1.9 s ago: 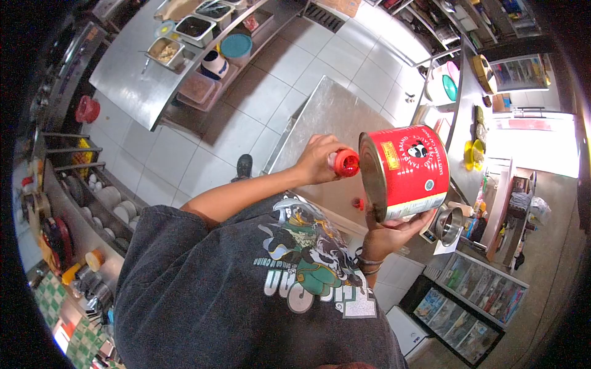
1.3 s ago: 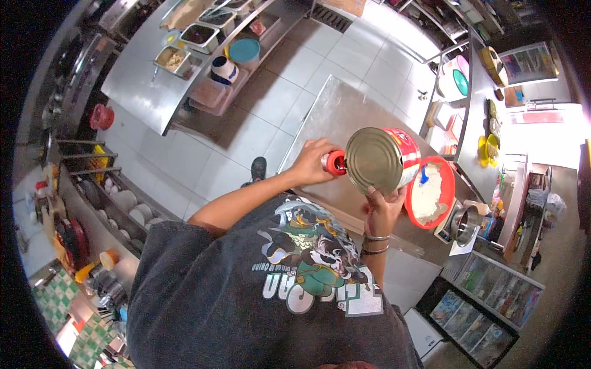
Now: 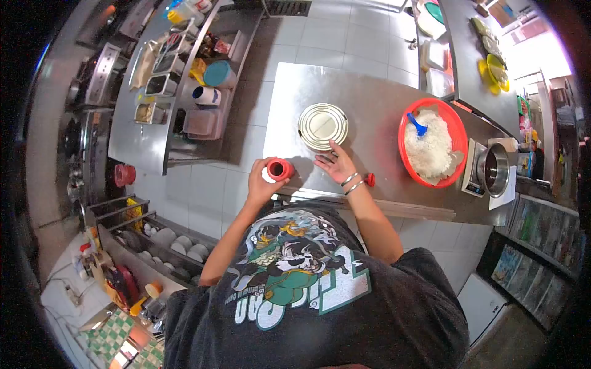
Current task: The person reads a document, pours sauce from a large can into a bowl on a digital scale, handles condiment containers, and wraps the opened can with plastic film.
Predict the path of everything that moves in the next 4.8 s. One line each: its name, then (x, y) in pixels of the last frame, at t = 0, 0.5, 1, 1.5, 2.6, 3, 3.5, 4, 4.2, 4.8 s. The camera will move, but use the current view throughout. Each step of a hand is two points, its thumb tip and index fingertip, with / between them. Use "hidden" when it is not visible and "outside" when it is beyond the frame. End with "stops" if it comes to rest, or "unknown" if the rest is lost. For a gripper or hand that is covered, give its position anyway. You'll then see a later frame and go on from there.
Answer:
red squeeze bottle: (278, 171) (268, 174) (181, 210) (121, 273) (80, 244) (72, 233) (67, 227) (64, 230) (65, 238) (86, 246)
red nozzle bottle cap: (370, 180) (292, 195) (162, 217) (111, 272) (74, 243) (69, 231) (67, 222) (65, 227) (63, 237) (81, 246)
left hand: (287, 181)/(275, 160) (280, 182)/(264, 164) (197, 214)/(183, 197) (133, 267)/(122, 250) (86, 238)/(83, 233) (78, 225)/(75, 224) (74, 222)/(70, 219) (69, 224)/(66, 226) (66, 235)/(64, 238) (83, 245)/(82, 248)
right hand: (331, 143)/(326, 143) (366, 180)/(367, 167) (182, 222)/(172, 195) (124, 269)/(109, 255) (77, 233)/(76, 241) (74, 226)/(71, 227) (71, 221)/(70, 217) (68, 218)/(68, 212) (72, 201)/(71, 193) (101, 184)/(103, 174)

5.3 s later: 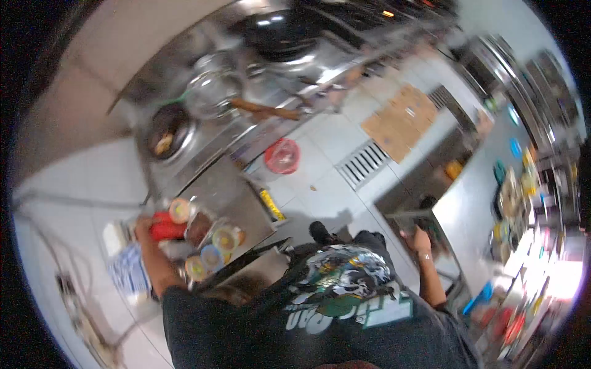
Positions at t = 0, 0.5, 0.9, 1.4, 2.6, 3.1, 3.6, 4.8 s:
red squeeze bottle: (163, 219) (192, 232) hidden hidden hidden hidden hidden hidden
left hand: (161, 217)/(149, 216) (236, 166)/(237, 151) (456, 267)/(467, 246) (496, 292)/(491, 306) (495, 309)/(497, 303) (510, 295)/(508, 291) (536, 258)/(531, 259) (547, 249)/(547, 248)
right hand: (401, 234)/(414, 228) (419, 225)/(415, 219) (481, 265)/(470, 247) (462, 319)/(457, 319) (485, 344)/(483, 350) (500, 330)/(499, 334) (518, 301)/(516, 307) (528, 297)/(527, 300)

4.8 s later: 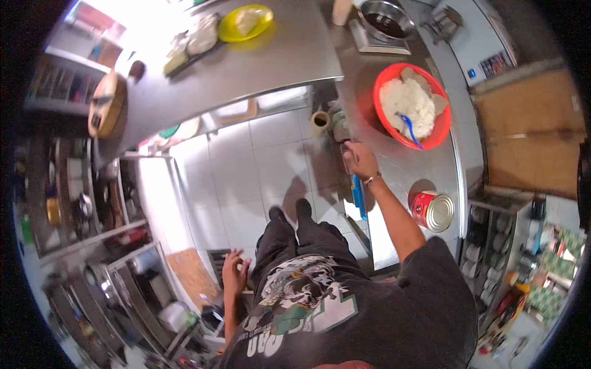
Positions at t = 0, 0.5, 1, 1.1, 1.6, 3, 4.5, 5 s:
roll of plastic film: (320, 123) (320, 123) (313, 126) (312, 127) (303, 132) (464, 199) (449, 207) (448, 205)
left hand: (248, 260)/(244, 259) (305, 155)/(310, 136) (320, 136)/(321, 128) (321, 135)/(320, 129) (303, 132)/(295, 130) (463, 149)/(459, 148) (447, 192)/(455, 190) (457, 182)/(459, 179)
right hand: (350, 156)/(351, 145) (375, 145)/(388, 139) (374, 153)/(378, 151) (374, 155)/(376, 153) (379, 149)/(387, 144) (483, 247)/(474, 247) (442, 221)/(456, 220) (448, 217)/(453, 213)

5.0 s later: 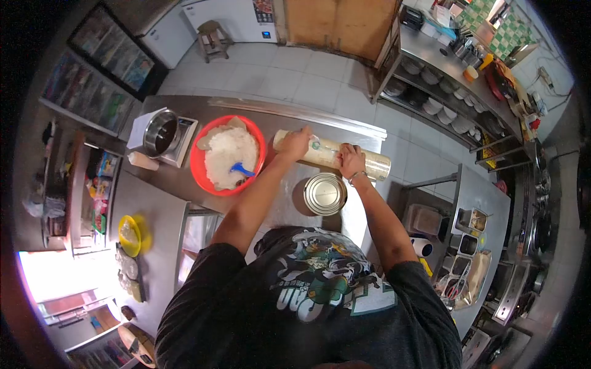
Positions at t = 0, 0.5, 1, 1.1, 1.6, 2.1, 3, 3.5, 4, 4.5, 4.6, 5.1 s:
roll of plastic film: (331, 154) (332, 153) (332, 148) (332, 148) (335, 151) (335, 148) (333, 140) (332, 149) (330, 154) stops
left hand: (307, 139)/(307, 136) (297, 126)/(295, 125) (297, 121)/(294, 121) (296, 122)/(293, 121) (291, 128)/(290, 126) (291, 126)/(288, 126) (263, 158)/(261, 156) (258, 225)/(260, 221) (295, 197)/(299, 193) (302, 182)/(303, 181) (303, 187)/(293, 180) (351, 201)/(339, 172)
right hand: (340, 161)/(340, 153) (346, 152)/(347, 148) (356, 155)/(357, 150) (359, 154)/(358, 150) (370, 164)/(372, 161) (375, 158)/(374, 157) (391, 178)/(388, 176) (381, 218)/(373, 215) (350, 197)/(345, 199) (402, 214)/(409, 211) (438, 248)/(442, 245) (455, 283)/(459, 282)

